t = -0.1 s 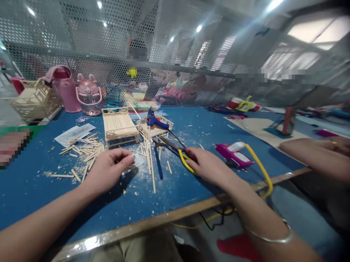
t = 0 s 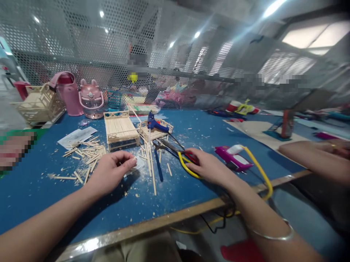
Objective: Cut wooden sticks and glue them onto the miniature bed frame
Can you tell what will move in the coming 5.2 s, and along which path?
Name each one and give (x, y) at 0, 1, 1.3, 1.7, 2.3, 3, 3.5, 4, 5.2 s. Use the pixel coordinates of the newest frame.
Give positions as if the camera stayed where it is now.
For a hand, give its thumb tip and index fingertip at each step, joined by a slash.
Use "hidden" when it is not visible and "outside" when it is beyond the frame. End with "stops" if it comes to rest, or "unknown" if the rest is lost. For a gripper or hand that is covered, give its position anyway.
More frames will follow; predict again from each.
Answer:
scissors with yellow and red handles: (181, 155) (145, 160) (146, 161) (146, 163) (148, 163) (189, 166) (183, 157) stops
left hand: (136, 160)/(135, 165) (128, 156)/(132, 156) (127, 158)/(132, 158) (126, 159)/(135, 160) (131, 157)/(135, 159) (134, 159)/(132, 171) (134, 153)/(133, 165) (131, 163)/(134, 145) (130, 167)/(132, 148)
right hand: (187, 163)/(184, 155) (136, 182)/(135, 156) (136, 183)/(136, 154) (135, 183)/(134, 159) (138, 174)/(136, 165) (194, 174)/(194, 168) (134, 157)/(130, 158) (138, 158)/(138, 161) (139, 158)/(139, 162)

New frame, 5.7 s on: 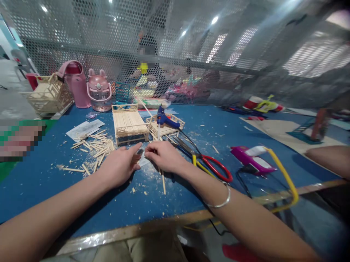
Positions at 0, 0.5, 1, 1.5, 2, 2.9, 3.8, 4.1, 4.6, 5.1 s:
short wooden stick piece: (144, 152) (140, 152) (144, 153) hidden hidden hidden (136, 127) (136, 127) hidden hidden
left hand: (137, 163)/(141, 143) (138, 150)/(141, 152) (145, 151)/(146, 155) (138, 164)/(143, 144) (138, 162)/(142, 145) (137, 162)/(145, 144) (137, 132)/(134, 112) (139, 129)/(134, 111) (136, 131)/(133, 114) (135, 131)/(134, 117)
right hand: (146, 152)/(146, 157) (140, 153)/(142, 158) (144, 155)/(139, 154) (146, 158)/(146, 159) (145, 155)/(147, 159) (145, 150)/(144, 152) (138, 128)/(134, 129) (139, 128)/(134, 127) (157, 126)/(157, 116) (168, 116)/(169, 108)

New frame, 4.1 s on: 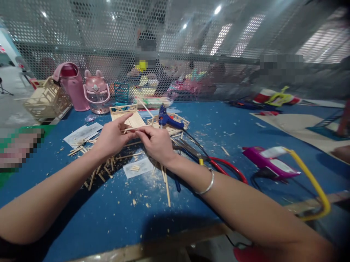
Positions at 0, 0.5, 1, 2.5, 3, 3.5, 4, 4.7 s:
blue hot glue gun: (167, 119) (167, 119) (167, 119) (167, 119) (167, 119) (167, 119) (165, 117) (178, 107)
left hand: (138, 133)/(133, 113) (135, 136)/(132, 117) (134, 136)/(133, 120) (134, 135)/(132, 117) (134, 134)/(132, 112) (140, 153)/(141, 154) (129, 167)/(133, 170) (129, 168)/(132, 173)
right hand: (138, 132)/(133, 131) (158, 129)/(158, 118) (170, 117)/(171, 108) (139, 135)/(138, 135) (136, 133)/(135, 137) (155, 133)/(153, 138) (169, 124)/(167, 118) (176, 112)/(173, 115)

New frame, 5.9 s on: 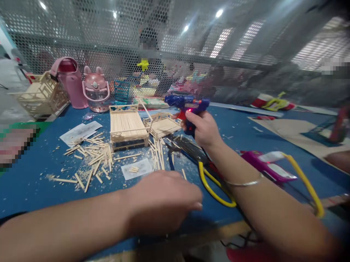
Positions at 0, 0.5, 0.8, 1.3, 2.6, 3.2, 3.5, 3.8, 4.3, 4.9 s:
scissors with yellow and red handles: (203, 163) (194, 165) (191, 163) (178, 159) stops
blue hot glue gun: (189, 106) (215, 91) (188, 99) (168, 127) hidden (165, 115) (166, 117) stops
short wooden stick piece: hidden hidden hidden hidden hidden hidden hidden hidden (138, 158) (139, 133)
left hand: (196, 204)/(188, 207) (183, 197)/(181, 200) (195, 205)/(192, 204) (154, 185)/(156, 189) (146, 197)/(151, 206) (150, 203)/(152, 213) (145, 179)/(147, 184) (138, 160)/(140, 169) (137, 159)/(139, 165) (117, 142)/(110, 123)
right hand: (184, 111)/(181, 113) (209, 99)/(206, 101) (183, 108)/(180, 109) (168, 134)/(163, 136) unknown

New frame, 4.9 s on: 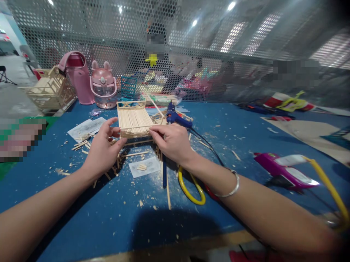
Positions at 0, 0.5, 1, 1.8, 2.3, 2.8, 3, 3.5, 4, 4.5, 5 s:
miniature wooden bed frame: (135, 123) (135, 123) (135, 124) (135, 123) (136, 123) (142, 119) stops
left hand: (126, 139)/(118, 119) (125, 138)/(119, 121) (125, 138)/(120, 121) (125, 138)/(120, 122) (126, 138)/(118, 117) (141, 136)/(144, 106) (140, 134)/(142, 107) (137, 132)/(141, 110) (139, 132)/(142, 111) stops

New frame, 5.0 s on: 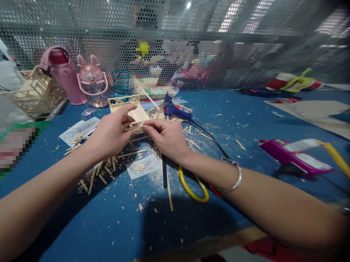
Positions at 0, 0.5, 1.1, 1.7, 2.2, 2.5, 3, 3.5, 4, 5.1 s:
miniature wooden bed frame: (135, 116) (134, 116) (134, 116) (134, 116) (132, 120) (132, 120) (129, 120) (126, 123) stops
left hand: (135, 130)/(137, 107) (137, 129)/(139, 106) (137, 129)/(139, 106) (135, 130)/(138, 106) (109, 80)/(101, 67) (96, 109)/(99, 110) (121, 138)/(120, 135) (115, 140)/(118, 141) stops
right hand: (145, 126)/(140, 127) (145, 128)/(141, 128) (144, 126)/(143, 127) (147, 128)/(142, 126) (161, 119)/(161, 109) (157, 124)/(142, 102) (149, 126)/(129, 106) (143, 129)/(128, 117) (142, 128)/(128, 117) (144, 128)/(126, 111)

